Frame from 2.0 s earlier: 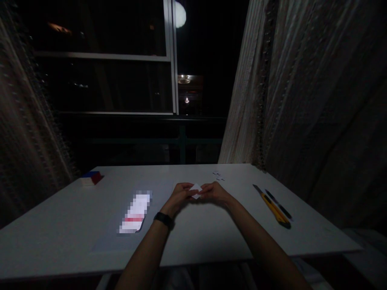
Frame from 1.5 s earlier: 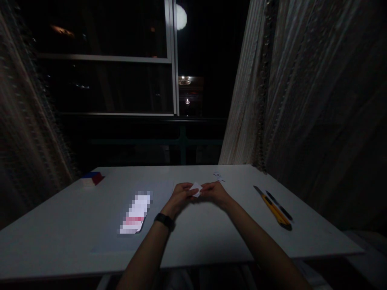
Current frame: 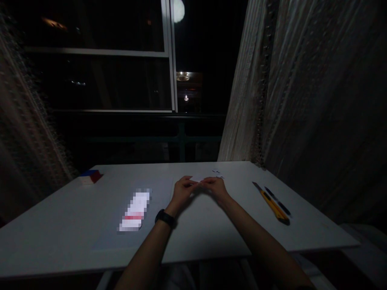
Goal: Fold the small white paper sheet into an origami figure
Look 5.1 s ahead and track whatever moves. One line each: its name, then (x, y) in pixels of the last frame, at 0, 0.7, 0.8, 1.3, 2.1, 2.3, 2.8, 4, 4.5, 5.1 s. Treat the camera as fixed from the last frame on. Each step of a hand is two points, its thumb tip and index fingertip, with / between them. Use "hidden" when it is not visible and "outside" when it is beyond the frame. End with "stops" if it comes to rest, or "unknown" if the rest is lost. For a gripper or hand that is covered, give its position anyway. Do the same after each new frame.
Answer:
left hand: (200, 185)/(198, 185) (197, 183)/(196, 183) (197, 183)/(196, 183) (197, 184)/(195, 183) (196, 183)/(188, 179) (196, 183)/(187, 179) (199, 185)/(190, 179) stops
right hand: (200, 184)/(201, 183) (202, 181)/(203, 176) (202, 181)/(202, 175) (201, 181)/(203, 179) stops

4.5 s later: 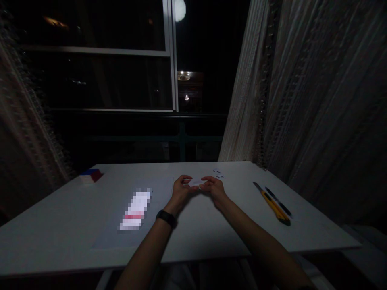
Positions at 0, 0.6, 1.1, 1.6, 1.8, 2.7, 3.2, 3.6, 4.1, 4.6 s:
left hand: (200, 187)/(192, 180) (200, 189)/(192, 181) (200, 189)/(194, 180) (200, 190)/(194, 181) (200, 191)/(194, 181) (202, 192)/(195, 181) (201, 191)/(194, 183) (203, 191)/(196, 189) (202, 192)/(198, 194) (202, 193)/(198, 195)
right hand: (200, 186)/(202, 181) (200, 187)/(202, 180) (200, 188)/(202, 182) (203, 191)/(202, 182) (203, 192)/(201, 183) (202, 191)/(202, 183) (201, 191)/(201, 183) (200, 192)/(200, 188) (200, 194)/(203, 194) (200, 194)/(204, 196)

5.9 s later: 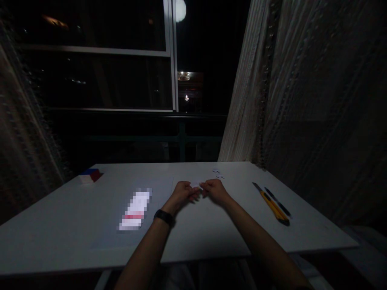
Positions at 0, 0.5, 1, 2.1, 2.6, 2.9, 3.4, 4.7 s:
left hand: (201, 188)/(196, 190) (201, 187)/(196, 181) (201, 190)/(196, 179) (197, 191)/(194, 183) (198, 190)/(194, 181) (198, 191)/(194, 181) (199, 189)/(194, 179) (195, 182)/(194, 187)
right hand: (200, 184)/(203, 193) (200, 183)/(202, 193) (199, 185)/(202, 191) (197, 187)/(202, 193) (198, 186)/(202, 193) (197, 187)/(201, 193) (197, 186)/(200, 193) (197, 191)/(199, 190)

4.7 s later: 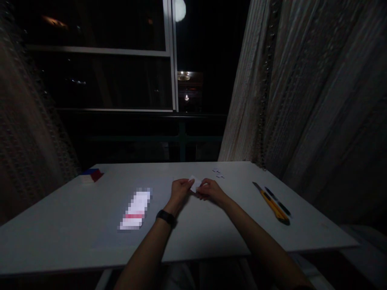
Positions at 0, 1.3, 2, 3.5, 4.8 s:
right hand: (197, 189)/(199, 188) (200, 193)/(197, 188) (200, 182)/(200, 184) (200, 179)/(200, 182) (200, 179)/(201, 182)

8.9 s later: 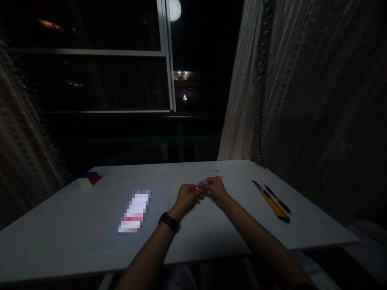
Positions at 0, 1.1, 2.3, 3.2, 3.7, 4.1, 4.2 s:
left hand: (204, 190)/(203, 193) (206, 192)/(200, 197) (200, 184)/(200, 186) stops
right hand: (199, 185)/(202, 188) (200, 189)/(200, 182) (202, 185)/(203, 180) (197, 192)/(202, 190) (196, 194)/(202, 194) (196, 198)/(200, 196) (195, 197)/(200, 196)

